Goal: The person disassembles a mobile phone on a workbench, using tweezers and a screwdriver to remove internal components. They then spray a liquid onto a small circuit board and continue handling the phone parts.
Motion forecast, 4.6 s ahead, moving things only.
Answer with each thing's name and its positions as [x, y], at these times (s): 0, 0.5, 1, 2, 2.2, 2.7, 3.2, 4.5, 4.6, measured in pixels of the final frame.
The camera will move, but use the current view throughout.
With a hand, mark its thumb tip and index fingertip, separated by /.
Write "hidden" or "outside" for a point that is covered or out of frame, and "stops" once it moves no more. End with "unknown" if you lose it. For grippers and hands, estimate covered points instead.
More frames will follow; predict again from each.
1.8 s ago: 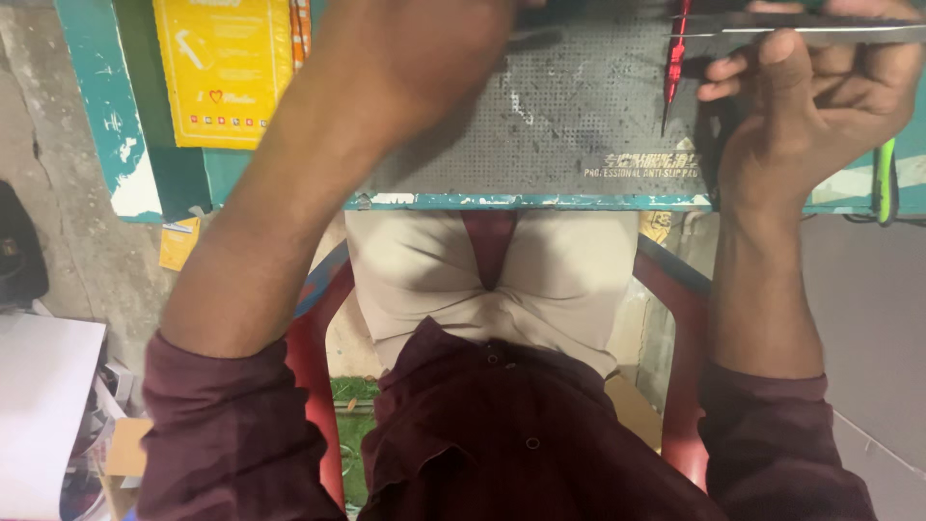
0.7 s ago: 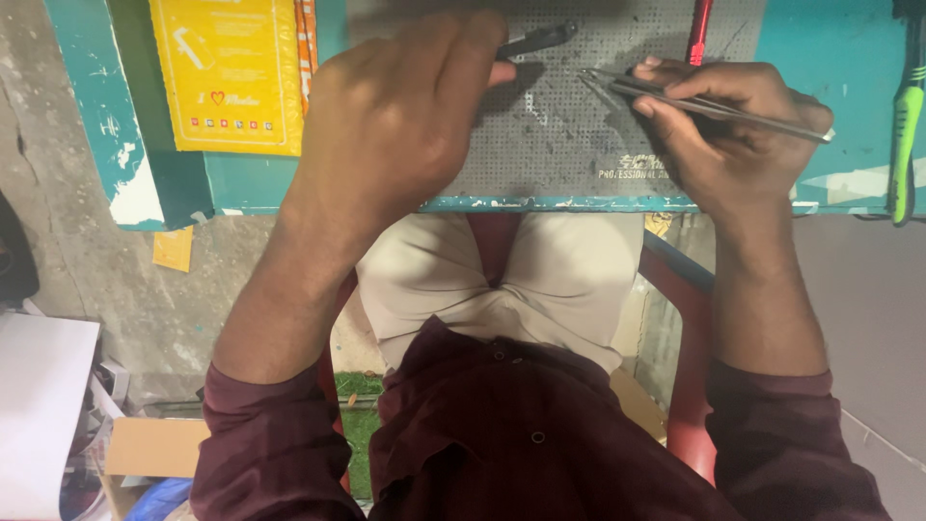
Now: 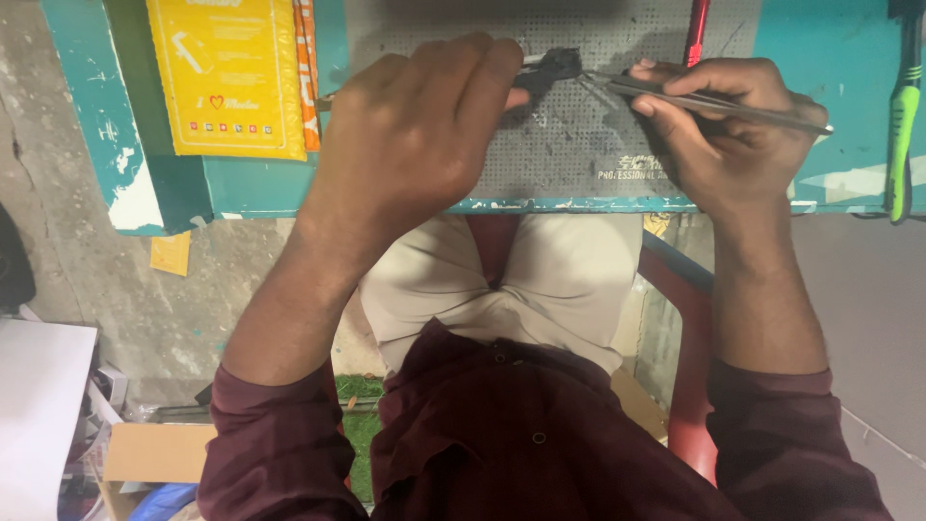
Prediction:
metal tweezers: [709, 104] [718, 109] [614, 93] [688, 16] [695, 21] [793, 102] [674, 239] [757, 201] [763, 201]
opened mobile phone: [485, 81] [480, 83] [491, 62] [480, 121] [484, 139] [488, 133] [490, 120] [477, 125] [483, 125]
small black phone speaker module: hidden hidden hidden [576, 117] [578, 129] [577, 123] [578, 101] stops
left hand: [524, 95]/[505, 48] [522, 96]/[498, 52] [500, 74]/[480, 44] [544, 139]/[532, 104] [542, 173]/[533, 142] [531, 193]/[515, 102] [530, 182]/[511, 106] [545, 171]/[556, 148] [547, 173]/[559, 155]
right hand: [641, 94]/[679, 83] [654, 90]/[695, 80] [597, 97]/[608, 70] [696, 29]/[695, 14] [720, 43]/[702, 23] [805, 109]/[748, 99] [634, 246]/[671, 236] [745, 216]/[781, 194] [754, 214]/[782, 187]

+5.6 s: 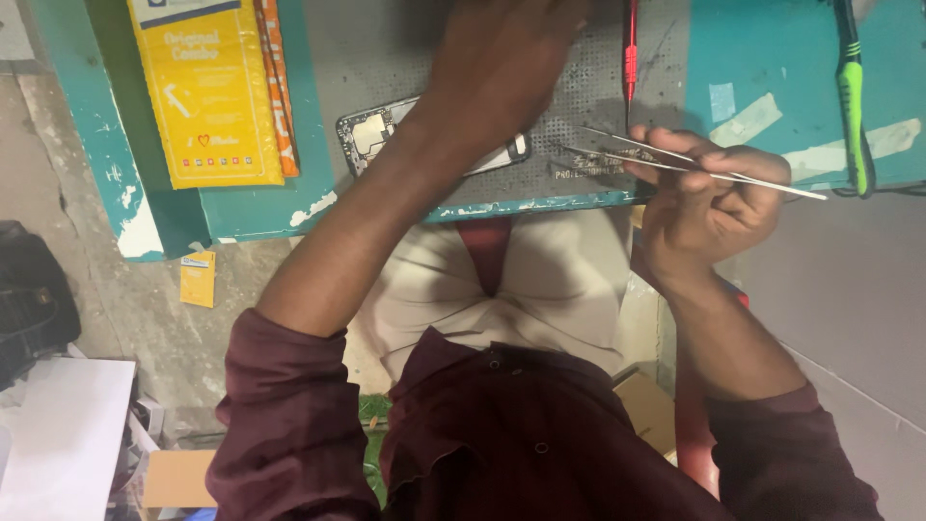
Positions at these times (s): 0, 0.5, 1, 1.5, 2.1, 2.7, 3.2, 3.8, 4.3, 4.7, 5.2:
metal tweezers: [697, 166] [690, 170] [668, 172] [620, 214] [564, 202] [549, 197] [550, 182] [671, 165] [715, 147] [720, 150] [710, 144]
opened mobile phone: [431, 139] [431, 139] [433, 135] [437, 136] [461, 136] [465, 137] [460, 144] [462, 144] [468, 149] stops
small black phone speaker module: [519, 142] [519, 142] [502, 118] [488, 97] [490, 82] [502, 84] [562, 32] [562, 32] [578, 36] [592, 13] [579, 4]
right hand: [695, 177]/[721, 153] [681, 178]/[710, 154] [653, 181]/[680, 159] [567, 182]/[585, 177] [542, 179]/[541, 171] [529, 179]/[526, 174] [532, 170]/[528, 158] [635, 132]/[659, 119] [675, 127]/[700, 111] [680, 130]/[705, 113] [668, 126]/[694, 112]

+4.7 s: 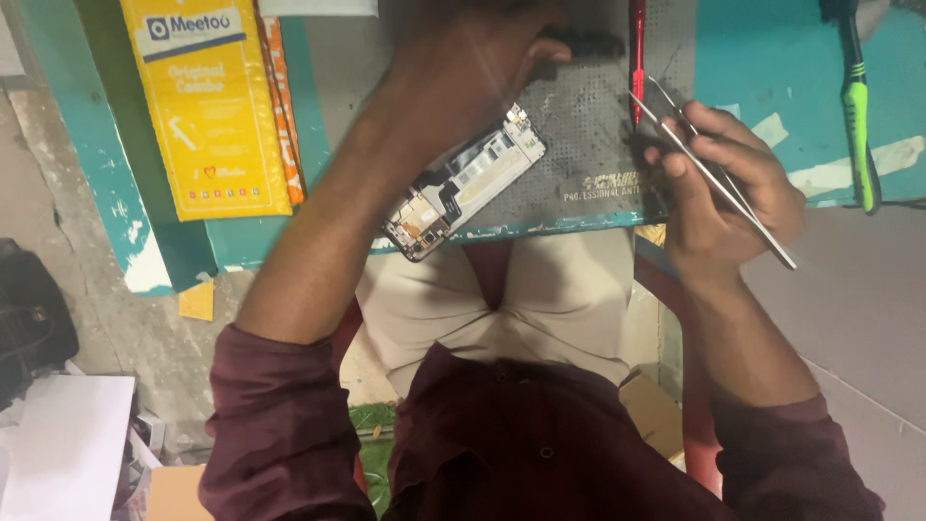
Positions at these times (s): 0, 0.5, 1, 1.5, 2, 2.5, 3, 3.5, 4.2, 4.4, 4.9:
metal tweezers: [715, 177] [704, 171] [706, 142] [763, 117] [749, 124] [750, 112] [743, 90] [740, 75] stops
small black phone speaker module: [586, 43] [573, 34] [578, 19] outside [604, 8] [598, 22] [603, 25] [608, 23] [606, 21] [604, 22] [597, 15]
left hand: [556, 57]/[551, 36] [550, 24]/[545, 18] [548, 5]/[539, 15] outside/[534, 4] [568, 12]/[560, 18] [565, 32]/[560, 26] [576, 38]/[570, 28] [574, 40]/[573, 28] [568, 37]/[573, 18] [565, 40]/[572, 17] [559, 31]/[565, 6]
right hand: [675, 155]/[700, 139] [663, 153]/[689, 139] [650, 110]/[689, 95] [691, 85]/[744, 87] [681, 94]/[744, 82] [689, 88]/[742, 88] [692, 87]/[746, 79] [702, 73]/[750, 68] [714, 68]/[759, 67] [713, 68]/[755, 66] [720, 73]/[761, 69]

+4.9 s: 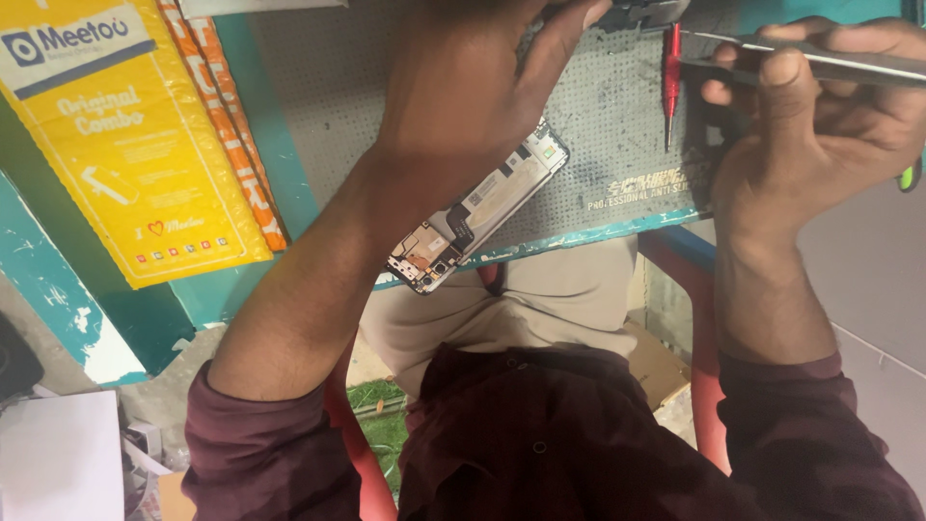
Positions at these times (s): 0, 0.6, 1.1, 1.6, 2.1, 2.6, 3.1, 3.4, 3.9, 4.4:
metal tweezers: [813, 59] [812, 57] [821, 57] [813, 53] [816, 49] [816, 51] [813, 53] [822, 121] [680, 162] [677, 160]
small black phone speaker module: [642, 14] [640, 13] outside outside outside outside outside outside [605, 38] [599, 36]
left hand: [583, 25]/outside [582, 17]/outside [550, 7]/outside outside [434, 15]/outside [440, 14]/outside [464, 5]/outside [538, 20]/outside [570, 59]/[565, 28] [569, 58]/[559, 25]
right hand: [780, 54]/[833, 46] [776, 50]/[828, 42] [776, 50]/[827, 44] [777, 50]/[830, 42] [783, 47]/[834, 35] [781, 47]/[831, 35] [772, 58]/[827, 39] [740, 87]/[807, 85] [655, 115]/[664, 140] [652, 119]/[664, 137]

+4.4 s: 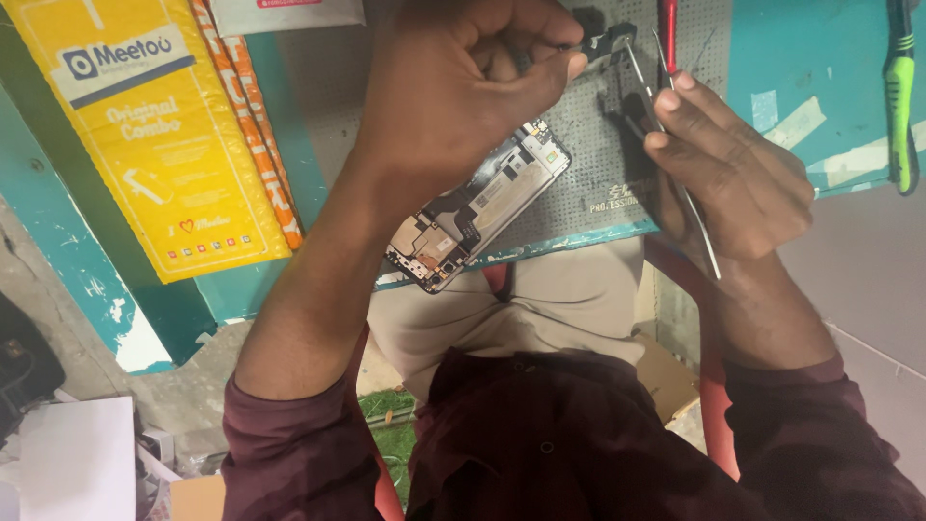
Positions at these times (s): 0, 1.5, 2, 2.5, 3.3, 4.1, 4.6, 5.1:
left hand: [573, 64]/[564, 34] [574, 53]/[562, 22] [567, 52]/[553, 18] [568, 54]/[555, 21] stops

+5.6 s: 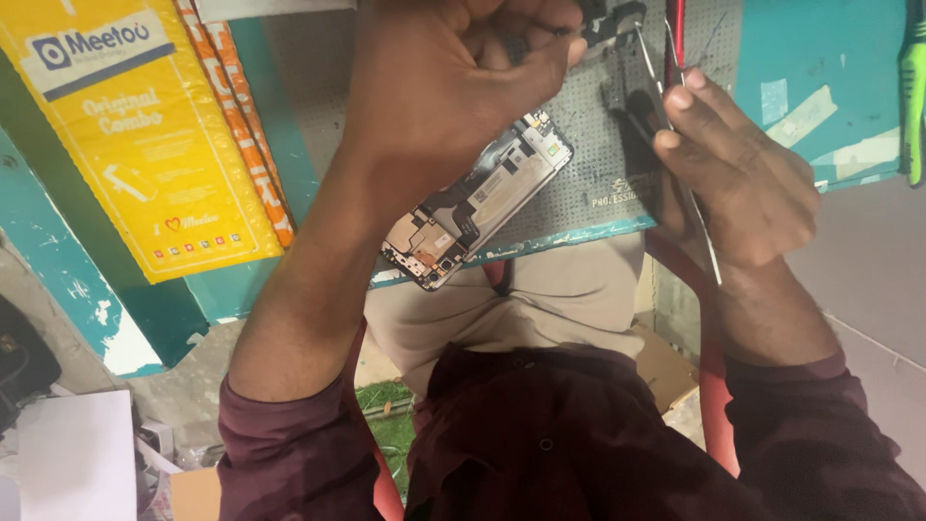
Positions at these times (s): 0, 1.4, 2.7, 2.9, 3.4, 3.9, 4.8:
metal tweezers: [681, 156] [871, 89] [781, 68] stops
opened mobile phone: [477, 198] [477, 198] [478, 199] [480, 187] [484, 169] stops
small black phone speaker module: [612, 23] [526, 2] outside outside outside hidden hidden
left hand: [564, 53]/[555, 21] outside [482, 279]/[420, 208] [468, 260]/[421, 184] [450, 239]/[445, 151] [573, 269]/[553, 190] [579, 261]/[564, 173]
right hand: [666, 116]/[671, 133] [820, 80]/[896, 40] [700, 135]/[719, 132] [630, 156]/[647, 159] [599, 149]/[621, 152] [613, 149]/[600, 132] [618, 136]/[594, 131]

